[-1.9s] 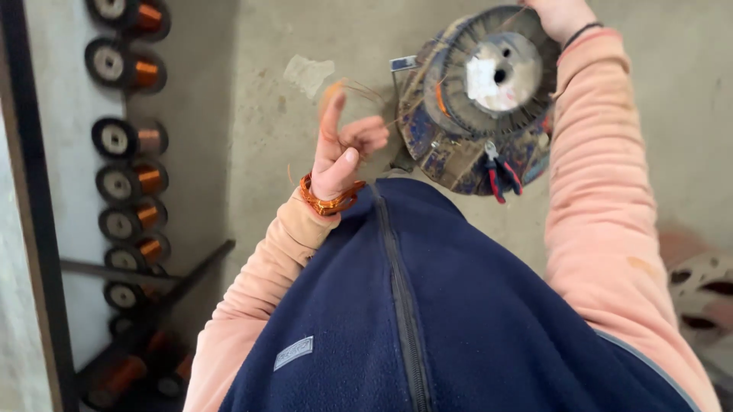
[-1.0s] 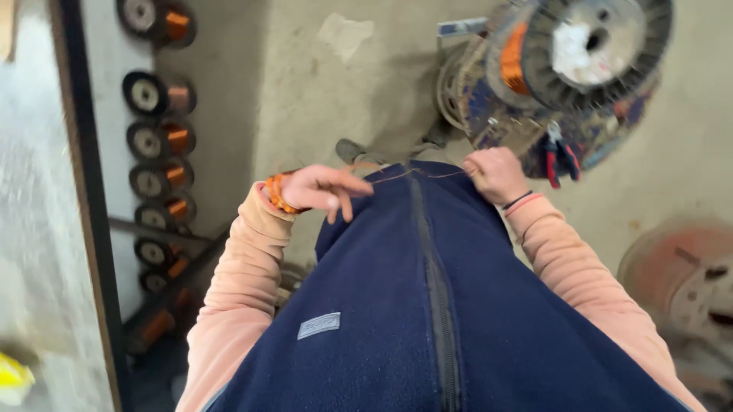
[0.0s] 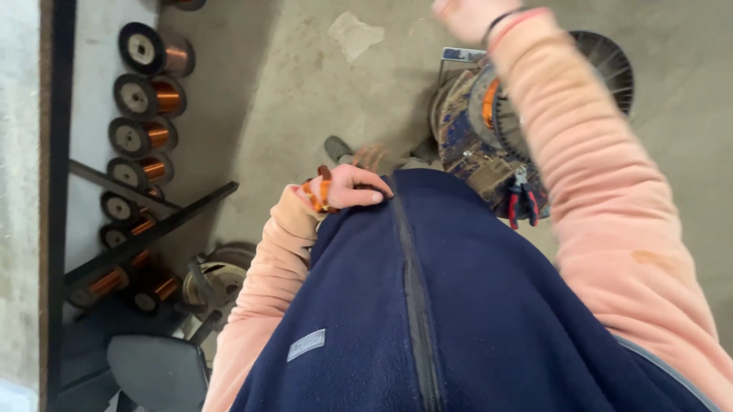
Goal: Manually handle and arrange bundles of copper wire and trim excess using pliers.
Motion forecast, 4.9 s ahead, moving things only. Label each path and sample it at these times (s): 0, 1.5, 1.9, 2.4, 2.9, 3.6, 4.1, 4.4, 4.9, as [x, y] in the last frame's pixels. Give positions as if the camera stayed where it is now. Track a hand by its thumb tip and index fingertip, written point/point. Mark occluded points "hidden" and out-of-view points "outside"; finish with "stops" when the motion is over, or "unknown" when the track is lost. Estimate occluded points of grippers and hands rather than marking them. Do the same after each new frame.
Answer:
tied copper wire coil: [324, 188] [269, 209] [256, 190] [267, 191] [262, 199] [239, 174] [96, 172] [31, 158] [199, 149]
tied copper wire coil: [310, 196] [264, 218] [250, 199] [257, 194] [256, 207] [236, 186] [103, 189] [47, 181] [199, 166]
loose copper wire strand: [369, 154] [282, 132] [341, 153] [342, 195] [341, 173] [319, 170] [247, 143] [199, 147] [351, 125]
left hand: [376, 196]/[385, 191] [288, 173]/[301, 169] [275, 151]/[263, 106] [317, 200]/[341, 159] [301, 170]/[311, 140] [245, 125]/[244, 100] [76, 118]/[40, 100] [9, 109]/outside [209, 94]/[203, 65]

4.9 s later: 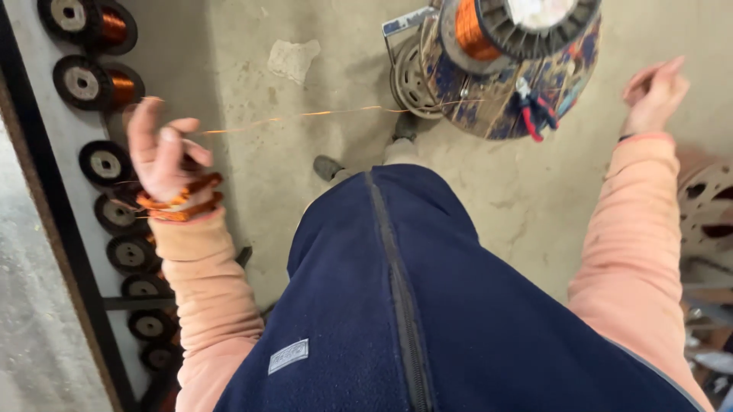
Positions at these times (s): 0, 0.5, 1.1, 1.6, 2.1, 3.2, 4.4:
tied copper wire coil: [179, 193] [247, 208] [224, 150] [282, 111] [291, 135] [348, 124] [385, 97]
tied copper wire coil: [186, 211] [256, 223] [227, 164] [282, 126] [294, 147] [346, 137] [369, 108]
loose copper wire strand: [326, 112] [276, 96] [391, 70] [399, 0] hidden [416, 37] [510, 60]
left hand: [168, 131]/[149, 102] [224, 149]/[202, 129] [216, 86]/[209, 59] [290, 46]/[289, 17] [288, 76]/[246, 47] [354, 65]/[355, 28] [392, 62]/[438, 51]
right hand: [683, 62]/[641, 87] outside [477, 72]/[479, 75] outside outside outside outside/[609, 11]

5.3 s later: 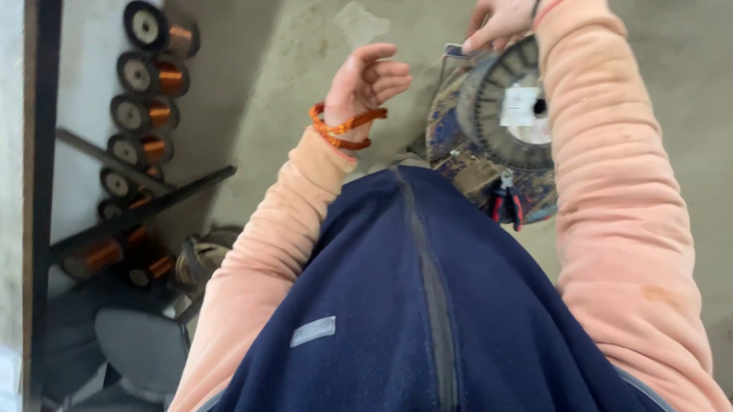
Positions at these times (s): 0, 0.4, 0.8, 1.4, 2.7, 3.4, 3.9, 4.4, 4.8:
red and blue cutting pliers: [506, 199] [506, 199] [506, 199] [506, 199] [506, 199] [467, 189] [479, 200] [319, 181] [273, 204]
tied copper wire coil: [349, 119] [349, 126] [398, 118] [386, 97] [375, 103] [140, 106] [159, 130] [223, 83] [238, 123]
tied copper wire coil: [340, 138] [331, 140] [373, 124] [368, 118] [354, 111] [93, 125] [168, 156] [234, 119] [249, 171]
loose copper wire strand: hidden hidden hidden hidden hidden [263, 129] [293, 80] [340, 84] [379, 150]
left hand: [351, 59]/[388, 49] [368, 79]/[405, 64] [436, 75]/[461, 77] [414, 43]/[447, 44] [396, 45]/[437, 60] [0, 115]/[143, 181] [76, 75]/[138, 106] [36, 92]/[158, 148] [72, 121]/[164, 191]

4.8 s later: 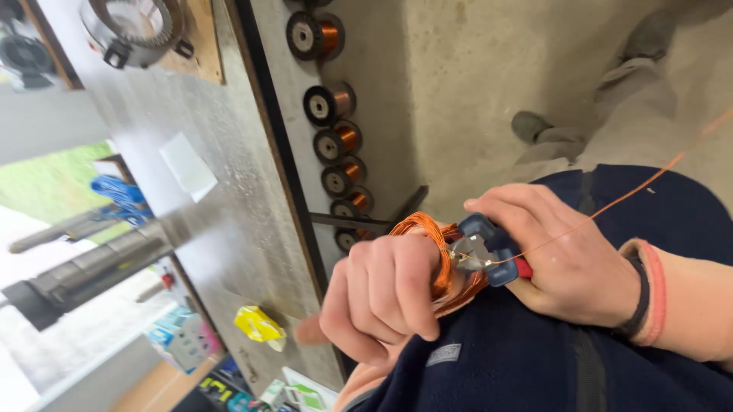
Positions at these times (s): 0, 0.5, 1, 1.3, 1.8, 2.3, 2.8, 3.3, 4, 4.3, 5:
red and blue cutting pliers: [490, 252] [522, 207] [520, 217] [508, 222] [495, 221] [497, 226] [615, 175] [577, 227] [550, 241] [547, 238] [557, 223]
tied copper wire coil: [426, 240] [431, 248] [428, 250] [432, 249] [440, 239] [438, 241] [430, 241] [446, 224] [457, 236] [459, 236] [453, 232]
tied copper wire coil: [462, 292] [469, 293] [477, 299] [475, 296] [473, 295] [471, 297] [464, 293] [475, 288] [481, 297] [481, 298] [470, 288]
loose copper wire strand: [636, 190] [684, 71] [584, 59] [564, 57] [572, 84] [586, 85] [555, 107] [586, 108] [582, 114] [651, 100] [678, 99]
left hand: [313, 326]/[397, 352] [293, 241]/[346, 294] [295, 240]/[346, 292] [293, 238]/[348, 290] [293, 248]/[353, 291] [290, 248]/[353, 288] [283, 250]/[344, 287] [307, 215]/[360, 261] [313, 225]/[370, 271] [311, 227]/[369, 271] [305, 225]/[366, 269]
right hand: [499, 262]/[477, 204] [514, 157]/[509, 141] [510, 159]/[508, 143] [504, 184]/[498, 158] [484, 212]/[479, 188] [491, 194]/[495, 171] [554, 179]/[554, 138] [580, 169]/[569, 130] [562, 166]/[555, 134] [549, 175]/[546, 140] [569, 218]/[540, 165]

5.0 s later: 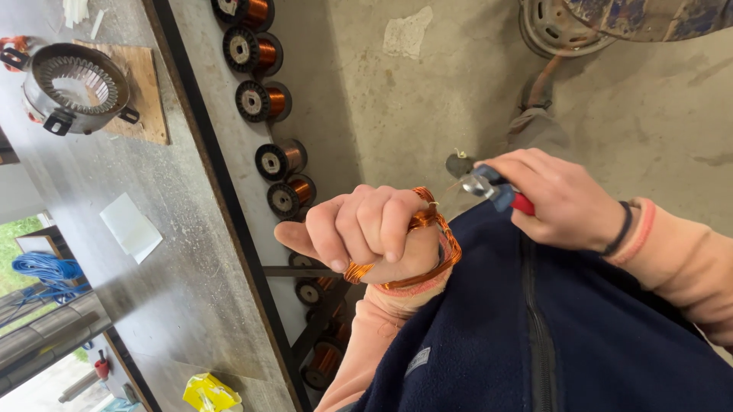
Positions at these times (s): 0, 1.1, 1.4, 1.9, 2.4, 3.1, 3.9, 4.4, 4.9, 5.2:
red and blue cutting pliers: [496, 189] [481, 192] [486, 192] [546, 228] [487, 204] [479, 213] [485, 200] [670, 89] [480, 226] [474, 208]
tied copper wire coil: [415, 220] [423, 224] [426, 223] [401, 213] [388, 220] [398, 221] [400, 216] [425, 204] [468, 183] [466, 173]
tied copper wire coil: [438, 268] [445, 268] [447, 267] [432, 238] [425, 243] [431, 247] [432, 244] [404, 209] [471, 190] [465, 190]
left hand: [277, 230]/[340, 265] [282, 236]/[348, 273] [283, 237]/[350, 271] [273, 307]/[376, 314] [267, 333]/[377, 333] [266, 321]/[370, 329] [270, 313]/[370, 320] [463, 147]/[468, 186] [537, 184]/[541, 182] [524, 176]/[531, 166]
right hand: [516, 208]/[482, 164] [500, 171]/[477, 140] [494, 186]/[475, 153] [572, 239]/[516, 187] [522, 204]/[476, 164] [514, 210]/[463, 173] [506, 202]/[470, 161] [626, 149]/[622, 85] [460, 211]/[461, 197] [456, 201]/[458, 186]

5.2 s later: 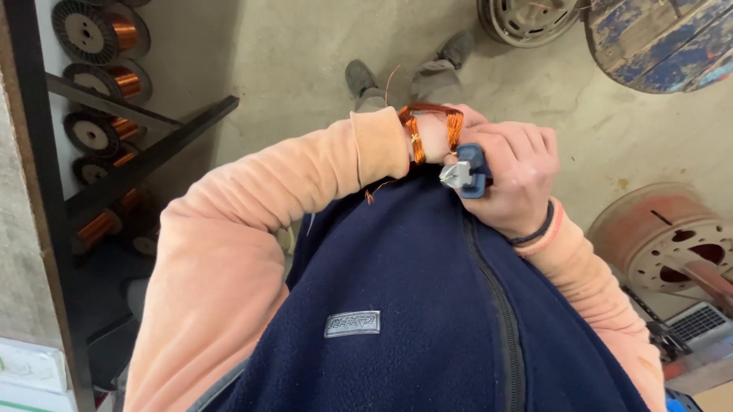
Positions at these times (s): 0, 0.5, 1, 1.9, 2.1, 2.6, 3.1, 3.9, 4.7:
red and blue cutting pliers: [467, 173] [536, 142] [532, 152] [532, 166] [530, 168] [584, 156] [597, 155] [580, 156] [554, 128]
tied copper wire coil: [449, 126] [489, 101] [489, 107] [485, 111] [485, 109] [481, 105] [475, 120] [477, 121] [471, 115]
tied copper wire coil: [413, 137] [390, 146] [382, 142] [359, 149] [378, 159] [381, 161] [366, 165] [379, 178] [380, 174]
left hand: [480, 157]/[486, 150] [484, 131]/[529, 104] [463, 154]/[534, 113] [449, 208]/[514, 113] [490, 180]/[527, 99] [498, 144]/[534, 110] [486, 154]/[513, 152] [492, 160]/[512, 158] [487, 156]/[505, 155]
right hand: [448, 154]/[467, 141] [498, 131]/[515, 124] [498, 137]/[515, 130] [498, 144]/[516, 133] [494, 145]/[513, 135] [539, 149]/[545, 139] [559, 165]/[580, 128] [608, 130]/[607, 101] [586, 102]/[580, 83]

